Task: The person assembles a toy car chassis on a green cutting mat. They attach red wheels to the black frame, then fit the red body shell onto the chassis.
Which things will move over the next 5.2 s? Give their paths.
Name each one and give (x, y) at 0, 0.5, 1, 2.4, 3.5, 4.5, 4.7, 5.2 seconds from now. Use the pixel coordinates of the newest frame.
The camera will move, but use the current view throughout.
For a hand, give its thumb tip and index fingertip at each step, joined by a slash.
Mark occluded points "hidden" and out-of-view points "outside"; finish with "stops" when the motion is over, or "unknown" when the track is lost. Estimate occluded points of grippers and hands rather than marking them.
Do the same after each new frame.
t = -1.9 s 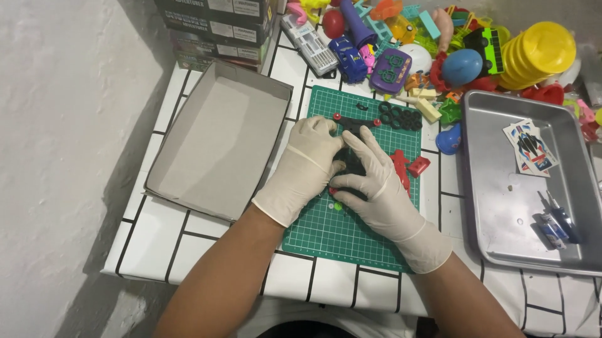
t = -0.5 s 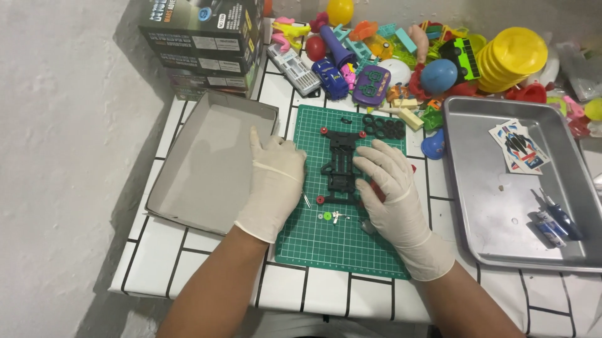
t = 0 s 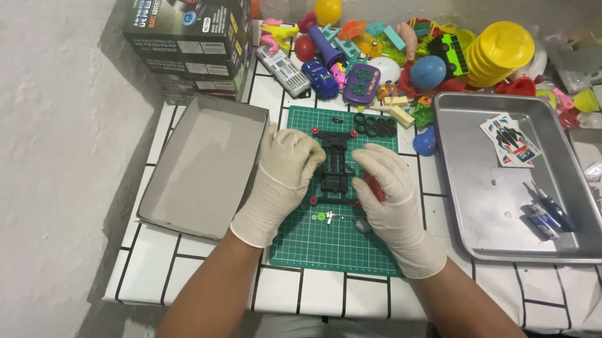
black toy car chassis with red rollers: (334, 167) (334, 167) (334, 167) (331, 162) (325, 139) stops
left hand: (323, 157)/(319, 157) (357, 175)/(353, 177) (349, 164)/(346, 169) (331, 169)/(313, 169) (331, 150)/(327, 140) (333, 155)/(323, 150) stops
right hand: (352, 177)/(353, 152) (349, 180)/(355, 173) (351, 177)/(355, 175) (363, 169)/(364, 167) (352, 182)/(355, 180) (334, 194)/(336, 189) stops

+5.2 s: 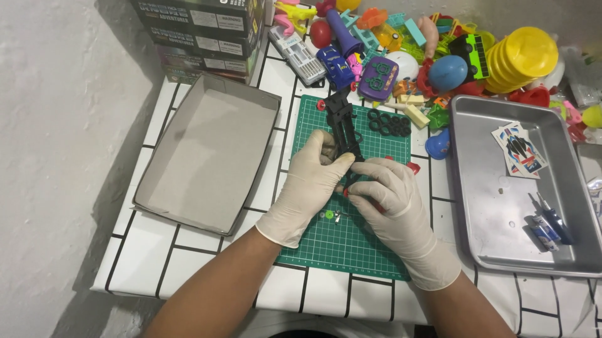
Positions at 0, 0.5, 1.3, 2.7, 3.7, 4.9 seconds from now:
left hand: (353, 155)/(344, 148) (351, 154)/(341, 147) (342, 148)/(335, 142) (350, 154)/(342, 148) (355, 155)/(347, 151) (356, 156)/(348, 151)
right hand: (347, 192)/(349, 188) (345, 192)/(349, 190) (359, 192)/(361, 186) (356, 201)/(360, 196) (348, 198)/(352, 193) (345, 200)/(352, 194)

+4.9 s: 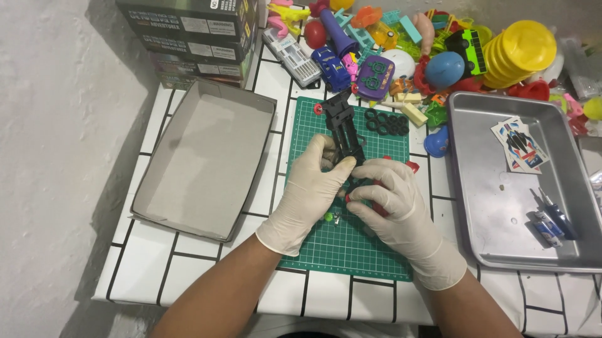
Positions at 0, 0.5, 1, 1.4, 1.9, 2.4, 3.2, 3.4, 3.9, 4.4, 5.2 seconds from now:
black toy car chassis with red rollers: (345, 139) (346, 140) (346, 139) (348, 139) (350, 141) (364, 148) (364, 158) (363, 157) (373, 158) stops
left hand: (354, 159)/(345, 153) (354, 158)/(346, 154) (355, 158)/(346, 154) (355, 159)/(346, 153) (353, 158)/(344, 154) (359, 160)/(352, 152) (346, 166)/(337, 157) (343, 166)/(335, 156) (343, 173)/(334, 161) (345, 175)/(335, 163) (347, 177)/(336, 164)
right hand: (344, 203)/(350, 197) (349, 200)/(350, 196) (351, 199)/(351, 197) (349, 200)/(351, 194) (351, 198)/(354, 196) (371, 184)/(374, 166) (354, 194)/(367, 156) (354, 194)/(366, 162) (353, 201)/(365, 169) (418, 167)/(413, 147) (383, 237)/(387, 159)

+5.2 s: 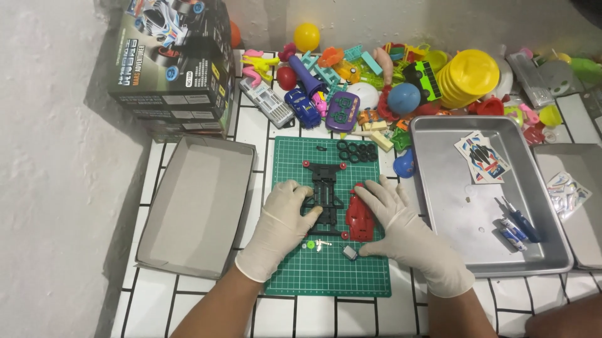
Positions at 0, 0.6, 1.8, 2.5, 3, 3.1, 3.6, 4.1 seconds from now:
red car body shell: (360, 214) (356, 199) (335, 202) (313, 183) (301, 179) (307, 180) (318, 178) (320, 181)
small red plastic car part: (379, 191) (379, 191) (379, 191) (379, 193) (364, 191) (355, 195) (358, 194) (343, 204)
left hand: (320, 206)/(311, 193) (320, 206)/(314, 193) (338, 205)/(323, 199) (315, 191)/(309, 193) (299, 181)/(300, 182) (295, 177)/(301, 176) (322, 192)/(314, 170) (319, 196)/(309, 175)
right hand: (358, 255)/(355, 186) (349, 233)/(352, 175) (332, 233)/(339, 177) (374, 209)/(380, 182) (361, 203)/(361, 180) (358, 205)/(354, 185) (364, 197)/(355, 180) (344, 209)/(352, 194)

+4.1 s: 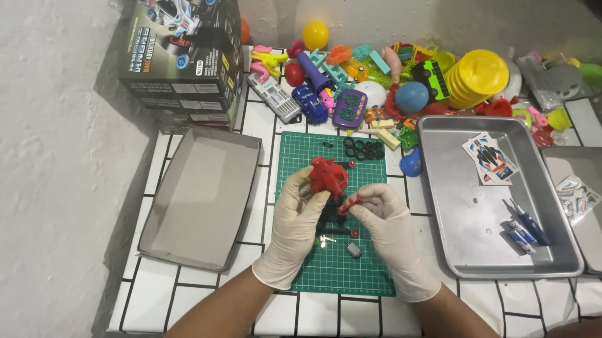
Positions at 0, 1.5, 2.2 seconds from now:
red car body shell: (328, 177) (345, 196) (348, 196)
left hand: (327, 192)/(316, 171) (343, 208)/(340, 193) (344, 212)/(342, 199)

